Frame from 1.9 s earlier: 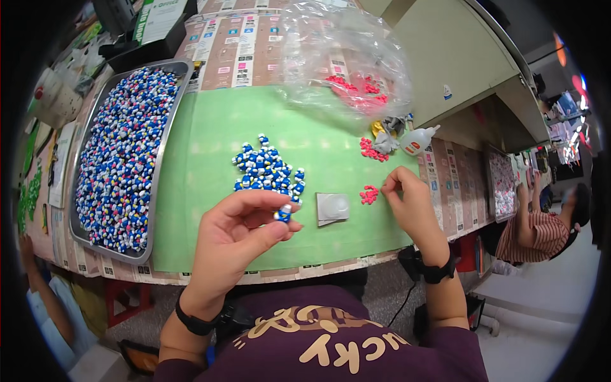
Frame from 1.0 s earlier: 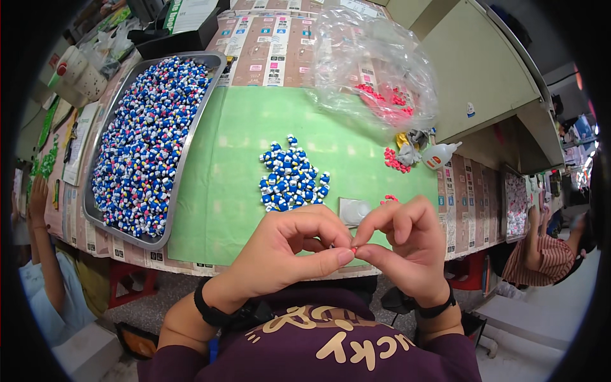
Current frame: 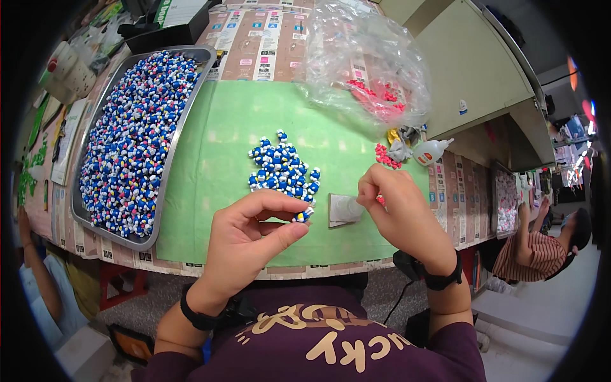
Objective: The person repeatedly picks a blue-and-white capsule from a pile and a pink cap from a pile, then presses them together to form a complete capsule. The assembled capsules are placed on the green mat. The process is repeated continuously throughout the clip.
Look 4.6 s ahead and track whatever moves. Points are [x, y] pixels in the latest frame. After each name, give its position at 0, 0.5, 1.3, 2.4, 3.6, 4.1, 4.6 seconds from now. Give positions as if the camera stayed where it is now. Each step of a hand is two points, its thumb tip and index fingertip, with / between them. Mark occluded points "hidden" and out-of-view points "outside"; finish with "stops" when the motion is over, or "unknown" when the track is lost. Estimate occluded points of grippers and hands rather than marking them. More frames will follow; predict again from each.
blue-and-white capsule: [304, 216] [324, 213] [121, 176] hidden hidden hidden hidden
blue-and-white capsule: hidden hidden hidden hidden [283, 212] [325, 212] [331, 226]
small pink cap: hidden hidden hidden hidden hidden [345, 219] [330, 233]
left hand: [301, 230]/[301, 205] [321, 231]/[316, 207] [126, 183]/[117, 173] [330, 241]/[339, 230] [280, 222]/[283, 201] [321, 230]/[314, 202] [321, 244]/[324, 233]
right hand: [370, 197]/[374, 193] [343, 217]/[370, 224] [413, 187]/[428, 186] [380, 225]/[389, 225] [368, 200]/[379, 197] [351, 220]/[382, 230] [337, 234]/[374, 232]

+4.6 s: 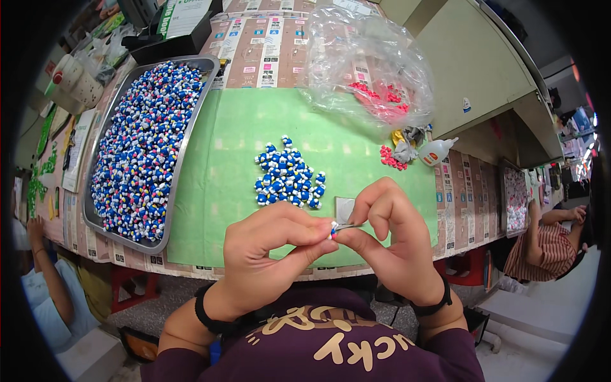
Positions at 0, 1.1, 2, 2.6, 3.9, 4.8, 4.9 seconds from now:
blue-and-white capsule: hidden [269, 208] hidden hidden [335, 218] hidden hidden
left hand: [325, 247]/[326, 236] [272, 214]/[267, 200] [296, 222]/[311, 214] [353, 248]/[359, 248] [328, 233]/[327, 210] [138, 192]/[129, 185] [134, 197]/[126, 187]
right hand: [340, 237]/[375, 234] [393, 191]/[397, 190] [393, 217]/[409, 220] [375, 255]/[389, 259] [352, 228]/[376, 233] [372, 95]/[371, 90] [370, 101]/[368, 96]

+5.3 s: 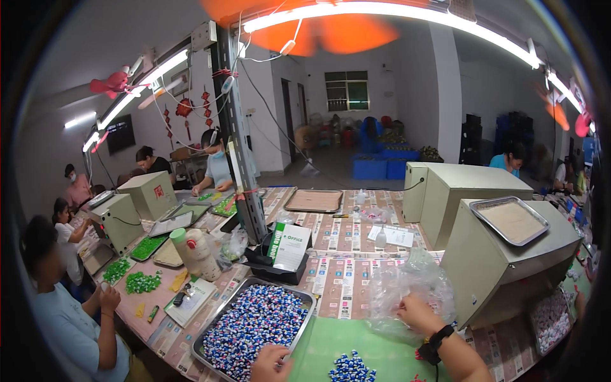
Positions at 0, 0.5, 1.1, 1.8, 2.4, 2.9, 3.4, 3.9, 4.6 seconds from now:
bunch of pink caps: hidden hidden hidden [422, 302] [423, 376] [417, 381] [417, 381] [417, 381] hidden
blue-and-white capsule: hidden hidden hidden hidden [327, 378] [324, 379] [319, 381] outside hidden
left hand: [291, 360]/[288, 353] [318, 381]/[317, 373] outside/[317, 377] [331, 379]/[331, 366] outside/[331, 374] outside/[328, 374] outside/[323, 378] outside/[344, 379] outside
right hand: [401, 309]/[401, 307] [414, 297]/[417, 297] [409, 320]/[404, 310] [417, 309]/[416, 307] [422, 379]/[420, 376] outside/[424, 377] [437, 366]/[436, 362] [425, 368]/[424, 365] outside

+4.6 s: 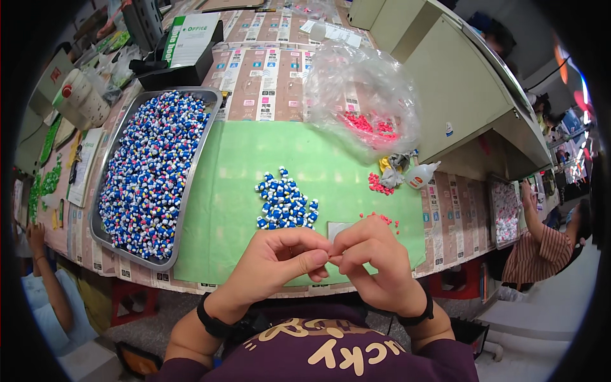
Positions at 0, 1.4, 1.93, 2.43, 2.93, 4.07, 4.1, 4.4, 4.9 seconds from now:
blue-and-white capsule: hidden [289, 236] [320, 235] [318, 234] [312, 237] hidden hidden hidden hidden
small pink cap: hidden hidden [335, 245] [327, 246] [313, 243] hidden hidden hidden hidden
left hand: [321, 257]/[332, 250] [288, 247]/[296, 224] [316, 248]/[316, 220] [304, 232]/[318, 223] [305, 250]/[308, 229] [143, 198]/[137, 186] [152, 199]/[146, 186] [261, 234]/[263, 220] [255, 227]/[264, 215]
right hand: [341, 263]/[344, 266] [366, 225]/[371, 224] [340, 245]/[362, 254] [331, 248]/[354, 257] [317, 244]/[337, 256] [402, 222]/[404, 219] [402, 222]/[404, 218] [405, 218]/[405, 214] [405, 217]/[406, 213]

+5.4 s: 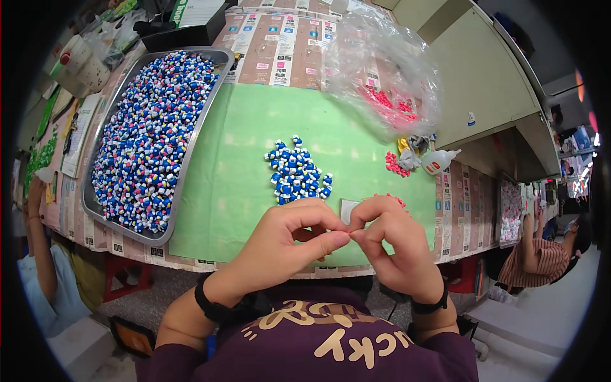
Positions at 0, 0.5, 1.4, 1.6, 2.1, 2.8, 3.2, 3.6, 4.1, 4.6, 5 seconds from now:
blue-and-white capsule: [297, 209] [313, 215] [330, 210] [337, 213] [174, 170] hidden hidden hidden hidden hidden hidden
blue-and-white capsule: hidden hidden hidden hidden hidden hidden hidden hidden hidden [308, 215] [282, 202]
left hand: [340, 241]/[344, 235] [311, 222]/[321, 207] [323, 225]/[322, 203] [330, 230]/[329, 214] [174, 178]/[166, 175] [298, 226]/[301, 215] [331, 230]/[338, 225] [339, 235]/[342, 229] [335, 239]/[339, 232] [297, 212]/[316, 206] [287, 214]/[290, 191]
right hand: [361, 241]/[366, 241] [385, 209]/[385, 207] [350, 222]/[369, 226] [351, 223]/[365, 231] [424, 208]/[431, 208] [411, 213]/[416, 212] [397, 224]/[410, 228] [354, 238]/[373, 246] [355, 240]/[372, 241] [377, 203]/[387, 203] [378, 204]/[389, 204]

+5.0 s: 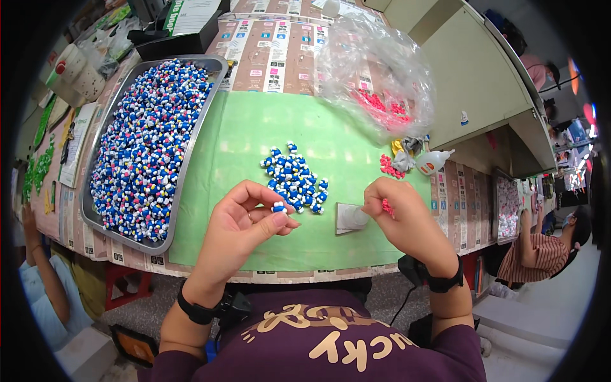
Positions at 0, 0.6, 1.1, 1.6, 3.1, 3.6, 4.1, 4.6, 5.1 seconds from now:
blue-and-white capsule: [279, 208] [336, 214] [330, 231] hidden hidden hidden hidden hidden hidden
small pink cap: [345, 230] [347, 224] [330, 237] hidden hidden hidden hidden hidden hidden
blue-and-white capsule: hidden hidden hidden hidden hidden hidden [289, 216] [333, 220] [341, 225]
left hand: [283, 220]/[286, 197] [329, 228]/[325, 206] [321, 243]/[321, 233] [148, 181]/[140, 169] [332, 230]/[336, 233] [313, 216]/[317, 213] [292, 222]/[297, 206] [329, 232]/[329, 208] [338, 241]/[335, 224]
right hand: [373, 207]/[384, 206] [351, 228]/[375, 237] [345, 225]/[371, 227] [380, 195]/[382, 195] [344, 237]/[361, 238] [376, 205]/[383, 202] [370, 206]/[381, 198] [351, 230]/[381, 234] [349, 236]/[376, 240]

